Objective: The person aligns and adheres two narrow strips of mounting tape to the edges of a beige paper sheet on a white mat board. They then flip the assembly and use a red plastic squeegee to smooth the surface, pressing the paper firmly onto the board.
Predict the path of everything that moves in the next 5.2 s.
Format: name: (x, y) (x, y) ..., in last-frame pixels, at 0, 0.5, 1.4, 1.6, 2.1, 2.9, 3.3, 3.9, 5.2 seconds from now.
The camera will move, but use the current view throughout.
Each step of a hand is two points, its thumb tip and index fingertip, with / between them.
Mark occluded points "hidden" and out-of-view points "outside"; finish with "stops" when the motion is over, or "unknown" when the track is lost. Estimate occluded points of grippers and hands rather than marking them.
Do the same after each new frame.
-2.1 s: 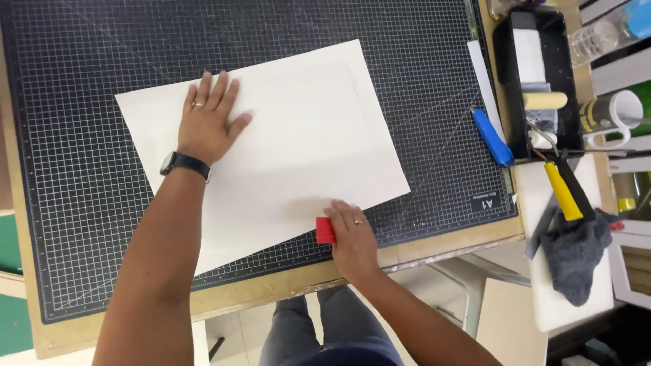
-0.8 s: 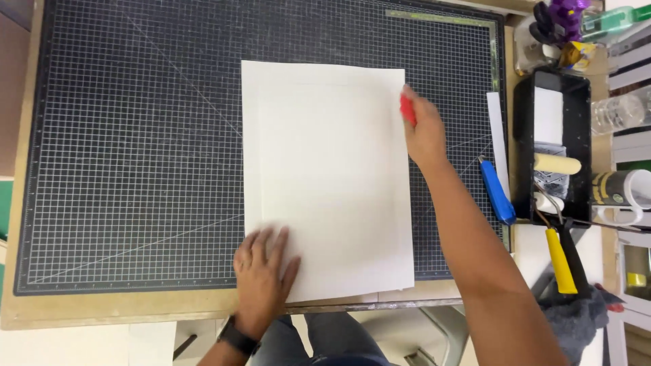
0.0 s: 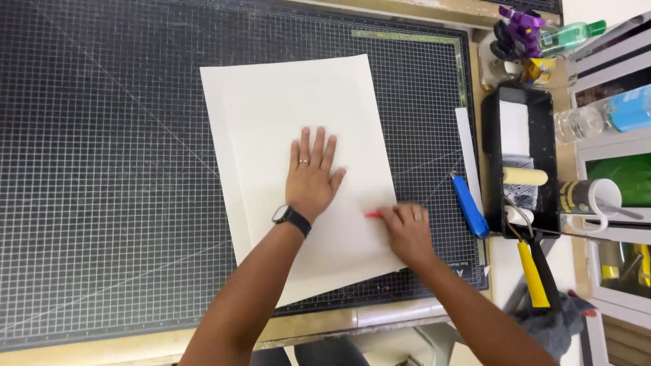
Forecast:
red plastic squeegee: (380, 215) (352, 64) (378, 221) (387, 252) (398, 238) (379, 160) (372, 127) (360, 81) (348, 78)
left hand: (345, 170)/(334, 140) (343, 167)/(332, 134) (344, 170)/(335, 138) (345, 171)/(337, 140) (355, 176)/(341, 144) (357, 177)/(349, 147) (357, 175)/(349, 145) (356, 174)/(349, 140) (355, 177)/(340, 144)
right hand: (388, 219)/(379, 211) (357, 70)/(354, 55) (383, 220)/(377, 212) (394, 255)/(387, 246) (397, 248)/(412, 226) (378, 171)/(394, 150) (368, 138)/(386, 114) (357, 93)/(374, 67) (356, 84)/(349, 72)

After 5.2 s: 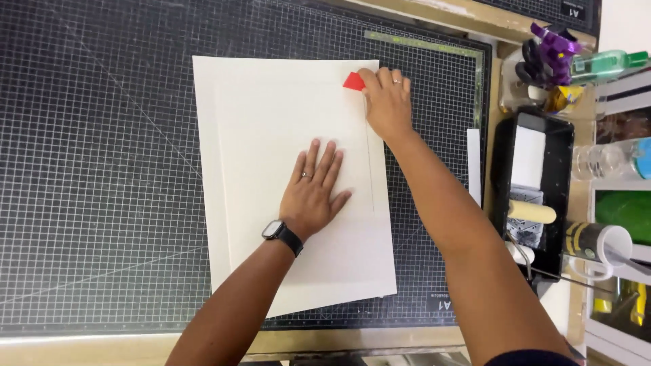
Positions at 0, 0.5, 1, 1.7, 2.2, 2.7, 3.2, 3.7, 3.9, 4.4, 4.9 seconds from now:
red plastic squeegee: (358, 82) (348, 94) (331, 88) (298, 94) (272, 86) (247, 79) (230, 90) (225, 111) (231, 238) (287, 193) (294, 144)
left hand: (351, 193)/(340, 154) (351, 192)/(341, 153) (351, 193)/(341, 153) (350, 192)/(340, 155) (350, 194)/(339, 159) (349, 194)/(340, 160) (344, 190)/(337, 174) (322, 280)/(322, 248) (320, 280)/(322, 251) (323, 281)/(322, 247) (324, 284)/(323, 250)
right hand: (366, 90)/(361, 76) (358, 102)/(351, 89) (341, 97)/(334, 84) (311, 102)/(301, 88) (286, 96)/(274, 78) (268, 90)/(249, 71) (253, 99)/(232, 81) (254, 119)/(227, 99) (262, 229)/(234, 232) (310, 192)/(292, 189) (315, 153)/(294, 140)

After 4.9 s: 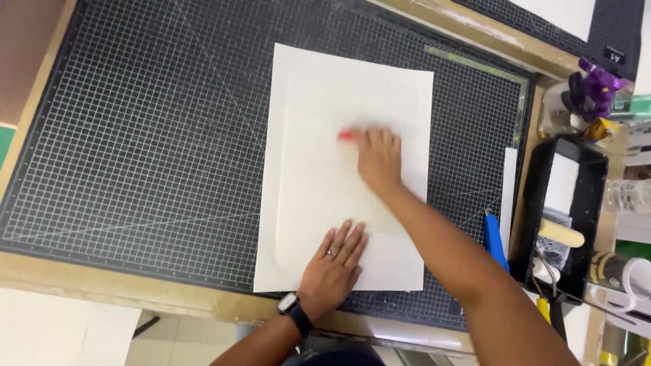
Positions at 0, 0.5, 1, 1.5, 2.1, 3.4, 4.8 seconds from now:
red plastic squeegee: (350, 135) (349, 175) (295, 236) (290, 223) (282, 250) (391, 267) (393, 238)
left hand: (363, 267)/(367, 234) (361, 273)/(365, 241) (334, 308)/(332, 278) (303, 323)/(299, 289) (297, 318)/(297, 290) (296, 320)/(299, 291) (368, 228)/(365, 196)
right hand: (368, 146)/(351, 131) (371, 183)/(347, 173) (319, 246)/(291, 233) (304, 234)/(293, 216) (292, 268)/(282, 243) (404, 270)/(396, 263) (403, 243)/(396, 233)

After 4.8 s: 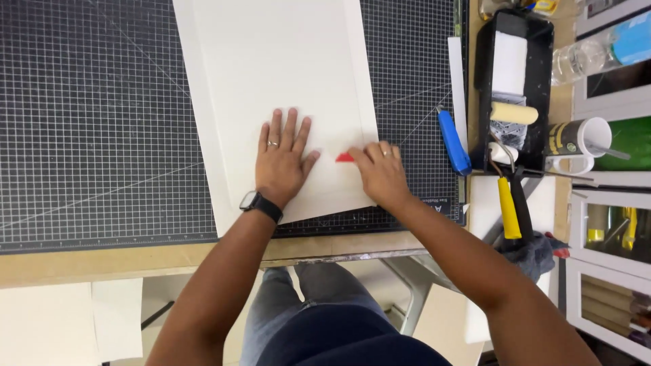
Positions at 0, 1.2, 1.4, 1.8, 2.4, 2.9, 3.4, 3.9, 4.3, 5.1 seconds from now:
red plastic squeegee: (348, 158) (310, 170) (302, 183) (279, 182) hidden hidden (248, 219) (307, 192) (347, 174) (301, 177)
left hand: (318, 153)/(308, 121) (290, 128)/(305, 122) (288, 128)/(302, 122) (284, 128)/(294, 123) (277, 129)/(291, 125) (275, 126)/(297, 119) (274, 125)/(298, 120) (275, 121)/(296, 119) (274, 124)/(293, 122) (272, 125)/(292, 124)
right hand: (358, 160)/(350, 153) (323, 171)/(312, 162) (316, 179)/(304, 173) (299, 184)/(282, 177) (270, 200)/(256, 194) (262, 193)/(253, 182) (269, 218)/(249, 213) (251, 213)/(242, 192) (338, 188)/(346, 181) (315, 202)/(311, 175)

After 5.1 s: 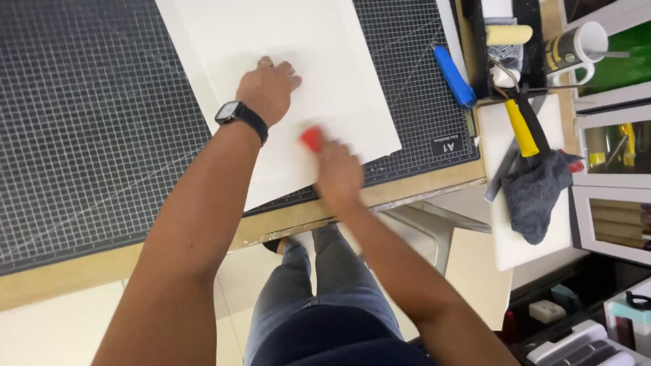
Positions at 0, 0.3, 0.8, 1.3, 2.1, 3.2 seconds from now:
red plastic squeegee: (312, 140) (384, 119) (348, 114) (347, 138) (328, 151) (287, 166)
right hand: (331, 162)/(322, 136) (387, 129)/(396, 105) (354, 117)/(349, 107) (356, 134)/(349, 132) (337, 148)/(328, 148) (294, 158)/(293, 163)

